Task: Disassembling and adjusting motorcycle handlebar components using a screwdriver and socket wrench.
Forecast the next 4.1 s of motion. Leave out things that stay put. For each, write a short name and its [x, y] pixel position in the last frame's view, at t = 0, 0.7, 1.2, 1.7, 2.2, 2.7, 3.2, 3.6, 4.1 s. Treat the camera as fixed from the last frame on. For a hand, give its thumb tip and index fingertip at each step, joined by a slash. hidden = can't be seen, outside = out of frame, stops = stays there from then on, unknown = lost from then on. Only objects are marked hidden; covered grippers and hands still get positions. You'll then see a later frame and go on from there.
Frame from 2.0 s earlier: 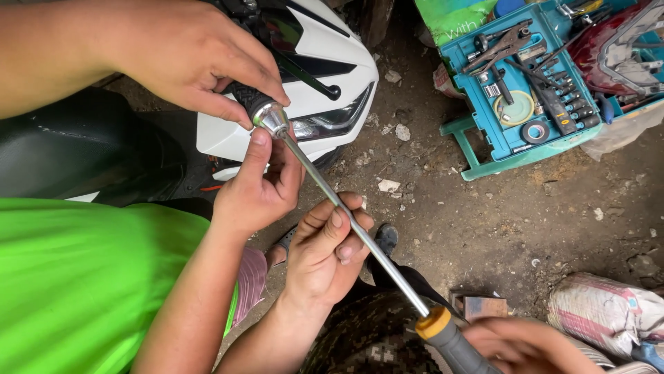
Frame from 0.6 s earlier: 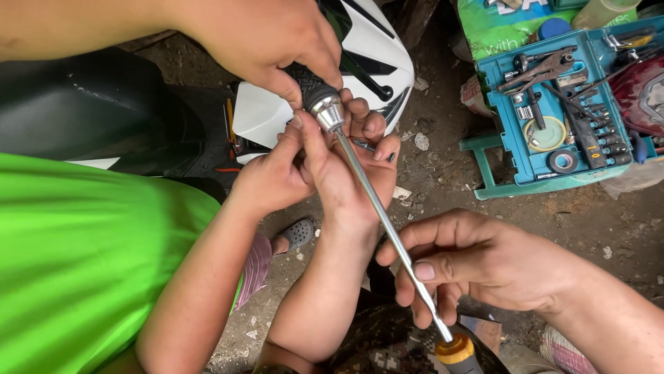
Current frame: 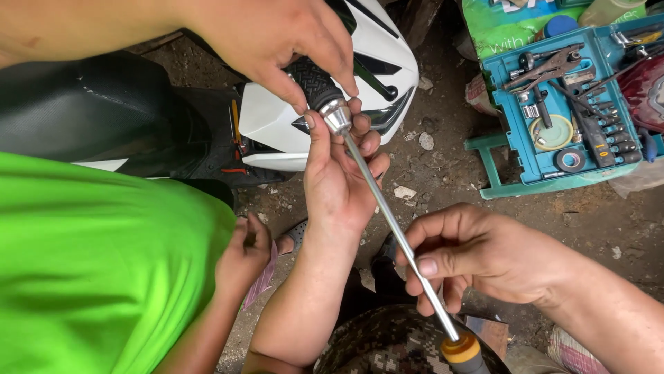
long screwdriver with yellow and black handle: [419, 272] [421, 284] [425, 290] [439, 306] [464, 272] hidden hidden hidden hidden
silver handlebar end weight with bolt: [336, 116] [341, 131] [343, 130] [365, 158] [460, 248] [505, 288] [498, 287] [494, 285] [487, 289]
left hand: [310, 116]/[358, 105] [317, 132]/[362, 124] [336, 139]/[381, 134] [330, 128]/[336, 108] [306, 125]/[333, 103] [299, 94]/[304, 100] [286, 109]/[283, 111] [282, 100]/[289, 99] [265, 119]/[267, 109]
right hand: [418, 270]/[401, 265] [413, 304]/[397, 292] [421, 308]/[391, 303] [428, 328]/[429, 334] [457, 282]/[445, 282] [461, 278]/[467, 285] stops

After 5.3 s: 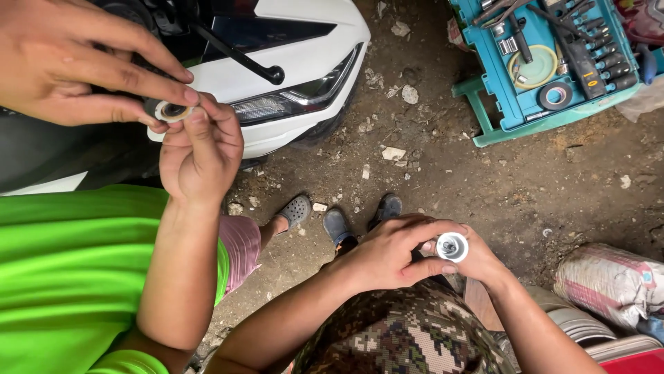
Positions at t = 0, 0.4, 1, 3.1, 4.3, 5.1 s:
silver handlebar end weight with bolt: [451, 247] [442, 238] [435, 240] [431, 231] [443, 224] [448, 230]
left hand: [197, 109]/[194, 101] [198, 120]/[201, 106] [191, 98]/[200, 91] [169, 95]/[181, 80] [170, 119]/[151, 87] [148, 105]/[175, 106]
right hand: [420, 254]/[419, 256] [418, 249]/[417, 250] [416, 250]/[413, 250] [417, 250]/[409, 248] [428, 244]/[418, 241] [431, 247]/[414, 235]

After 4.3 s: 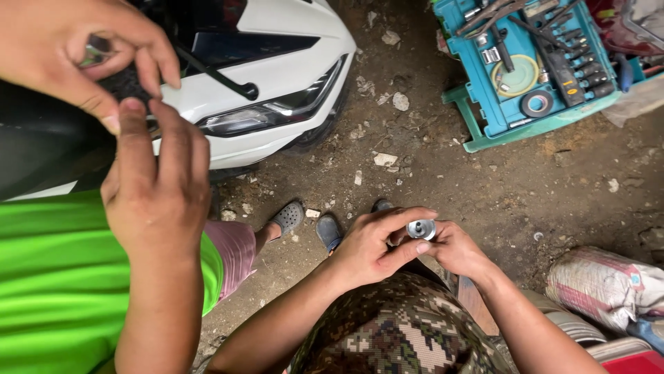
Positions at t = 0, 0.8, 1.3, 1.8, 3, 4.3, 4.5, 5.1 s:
long screwdriver with yellow and black handle: hidden hidden hidden [469, 191] [581, 62] stops
silver handlebar end weight with bolt: [421, 229] [428, 234] [422, 219] [369, 162] [487, 105] [478, 117] [456, 150] [411, 199]
short black socket-like sleeve: hidden hidden hidden hidden hidden [549, 63] [556, 78] [360, 126]
left hand: [150, 128]/[131, 98] [130, 114]/[156, 115] [142, 135]/[165, 115] [335, 174]/[335, 166] [486, 94]/[488, 96] [476, 110]/[483, 101] [456, 145]/[460, 133] [405, 193]/[414, 181]
right hand: [414, 248]/[404, 245] [417, 251]/[400, 239] [402, 237]/[396, 232] [455, 205]/[447, 203] [521, 64]/[509, 61] [562, 69]/[538, 53] [569, 83]/[547, 67] [383, 127]/[355, 122]

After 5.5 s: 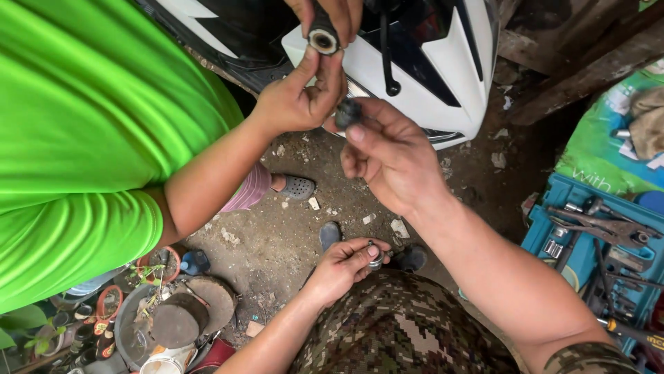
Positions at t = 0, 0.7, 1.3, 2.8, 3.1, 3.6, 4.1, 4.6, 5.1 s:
silver handlebar end weight with bolt: [375, 257] [369, 230] [369, 218] hidden [449, 179] [463, 192] [409, 197] [442, 227] [516, 257]
short black socket-like sleeve: [348, 113] [323, 54] [329, 55] [524, 264] [535, 272] [484, 268] [422, 263] [510, 271] hidden
left hand: [376, 247]/[389, 248] [380, 217]/[387, 220] [374, 206]/[380, 217] [337, 77]/[330, 51] [442, 170]/[465, 165] [467, 205]/[490, 180] [415, 206]/[434, 188] [450, 213]/[460, 228] [529, 247]/[525, 259]
right hand: [354, 129]/[346, 105] [323, 62]/[325, 68] [334, 62]/[338, 68] [527, 276]/[534, 260] [536, 284]/[544, 269] [491, 279]/[492, 225] [432, 271]/[422, 219] [506, 276]/[506, 260] [575, 270]/[571, 262]

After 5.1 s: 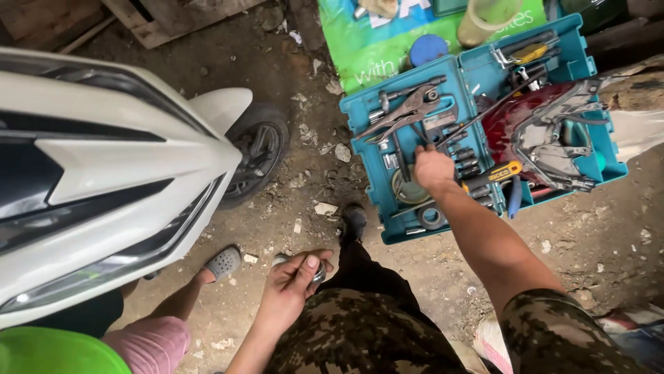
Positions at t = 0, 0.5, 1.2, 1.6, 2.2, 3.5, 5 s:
silver handlebar end weight with bolt: [316, 271] [374, 209] [400, 110] [384, 99] [376, 70] outside outside
metal locking pliers: [403, 112] [403, 112] [403, 112] [403, 115] [399, 126] [392, 132] [392, 132]
left hand: [314, 259]/[333, 255] [374, 211]/[379, 202] [406, 106]/[411, 111] [388, 94]/[393, 101] [384, 63]/[388, 74] outside outside
right hand: [421, 164]/[418, 156] [393, 218]/[382, 210] [449, 120]/[447, 112] [434, 71]/[432, 68] [400, 108]/[394, 108] outside outside

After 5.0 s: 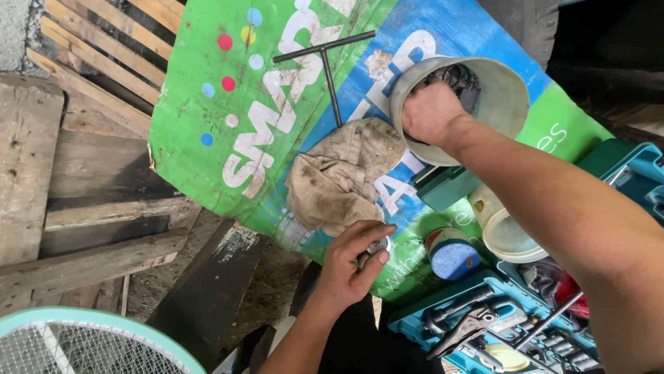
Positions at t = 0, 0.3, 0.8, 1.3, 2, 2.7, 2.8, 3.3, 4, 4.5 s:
silver handlebar end weight with bolt: [377, 246] [376, 243] [385, 264] [413, 311] [405, 352] [414, 346] [416, 345] [416, 345] [424, 282] [406, 259]
small metal spacer nut: hidden hidden [422, 258] [431, 304] [423, 367] [429, 372] [430, 371] [432, 352] hidden hidden
left hand: [385, 253]/[394, 230] [372, 249]/[391, 230] [388, 278]/[402, 245] [415, 311]/[420, 308] outside/[413, 335] [428, 371]/[427, 327] [427, 368]/[427, 325] [438, 368]/[441, 328] [426, 291]/[436, 284] [408, 266]/[416, 263]
right hand: [420, 112]/[426, 127] [417, 115]/[423, 118] [420, 268]/[414, 251] [435, 314]/[426, 296] outside/[415, 355] outside/[430, 369] [435, 373]/[430, 368] [438, 354]/[432, 350] [455, 293]/[452, 281] [431, 119]/[424, 91]

